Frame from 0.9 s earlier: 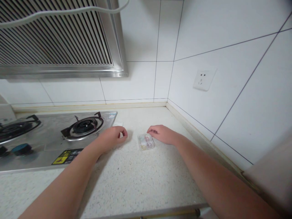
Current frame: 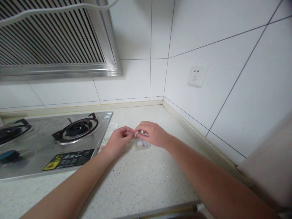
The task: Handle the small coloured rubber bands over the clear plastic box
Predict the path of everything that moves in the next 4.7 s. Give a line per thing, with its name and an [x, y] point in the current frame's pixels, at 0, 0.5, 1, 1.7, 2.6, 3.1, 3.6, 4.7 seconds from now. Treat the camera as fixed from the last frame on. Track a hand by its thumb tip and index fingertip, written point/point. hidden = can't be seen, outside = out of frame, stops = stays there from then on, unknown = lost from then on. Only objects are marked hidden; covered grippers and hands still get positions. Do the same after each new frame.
right hand: [138, 135]/[135, 134] [140, 134]/[139, 135] [140, 134]/[141, 133] [138, 134]/[140, 135] [140, 133]/[140, 134] [140, 133]/[139, 133] [140, 132]/[139, 132] [137, 135]/[136, 134]

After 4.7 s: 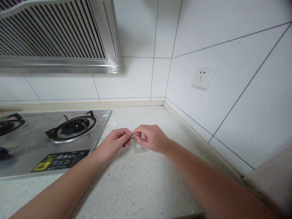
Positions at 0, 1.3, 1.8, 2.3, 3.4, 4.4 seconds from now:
left hand: [134, 132]/[133, 142] [134, 133]/[134, 141] [134, 133]/[133, 141] [134, 133]/[133, 141] [134, 136]/[134, 142] [136, 140]/[135, 146]
right hand: [136, 137]/[135, 136] [136, 137]/[135, 134] [137, 137]/[136, 134] [138, 135]/[136, 133] [138, 137]/[138, 136] [141, 134]/[143, 137]

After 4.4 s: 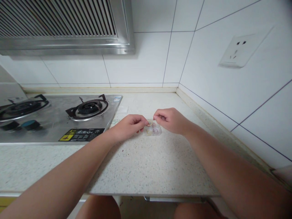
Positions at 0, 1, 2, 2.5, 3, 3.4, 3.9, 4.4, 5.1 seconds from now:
yellow rubber band: [151, 122] [150, 123] [150, 123] [150, 123] [150, 124] [150, 121] [150, 118] [149, 118] [149, 129]
left hand: [149, 123]/[147, 129] [149, 123]/[148, 129] [149, 123]/[147, 129] [149, 122]/[146, 130] [149, 123]/[147, 130] [148, 121]/[147, 127] [148, 118]/[147, 122] [148, 118]/[146, 121] [141, 111]/[140, 115]
right hand: [155, 118]/[156, 121] [154, 120]/[156, 124] [153, 121]/[156, 126] [153, 121]/[156, 126] [153, 122]/[155, 126] [152, 120]/[153, 124] [151, 118]/[152, 120] [151, 118]/[151, 120] [151, 128]/[150, 130]

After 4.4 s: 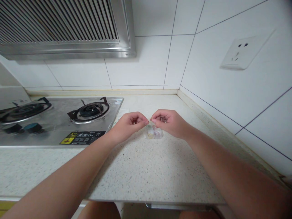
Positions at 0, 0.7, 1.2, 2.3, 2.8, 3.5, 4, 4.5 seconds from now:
yellow rubber band: [150, 120] [150, 132] [150, 134] stops
pale green rubber band: hidden hidden hidden hidden hidden hidden [139, 119] [159, 109]
left hand: [149, 121]/[147, 123] [142, 114]/[141, 117] [143, 116]/[142, 119] [116, 124]/[117, 123] [117, 124]/[115, 125] [116, 125]/[116, 126] [137, 118]/[136, 118] [155, 111]/[155, 109]
right hand: [152, 121]/[152, 122] [152, 131]/[152, 133] [153, 132]/[153, 134] [156, 126]/[155, 128] [156, 127]/[155, 128] [156, 126]/[155, 128] [155, 127]/[154, 128] [156, 121]/[156, 123]

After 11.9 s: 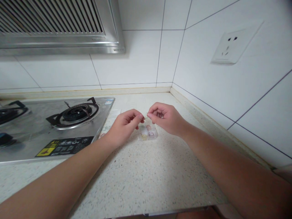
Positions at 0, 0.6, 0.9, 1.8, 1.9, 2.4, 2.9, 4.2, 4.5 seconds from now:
pale green rubber band: [146, 116] [149, 113] [150, 114] [149, 117] [149, 117] [147, 116] [146, 116] [140, 117] [141, 117]
right hand: [147, 116]/[150, 117] [148, 114]/[149, 114] [148, 115]/[148, 116] [151, 116]/[150, 117] [151, 117]/[150, 117] [148, 116]/[148, 119] [149, 116]/[149, 118] [154, 112]/[152, 114] [152, 113]/[152, 115]

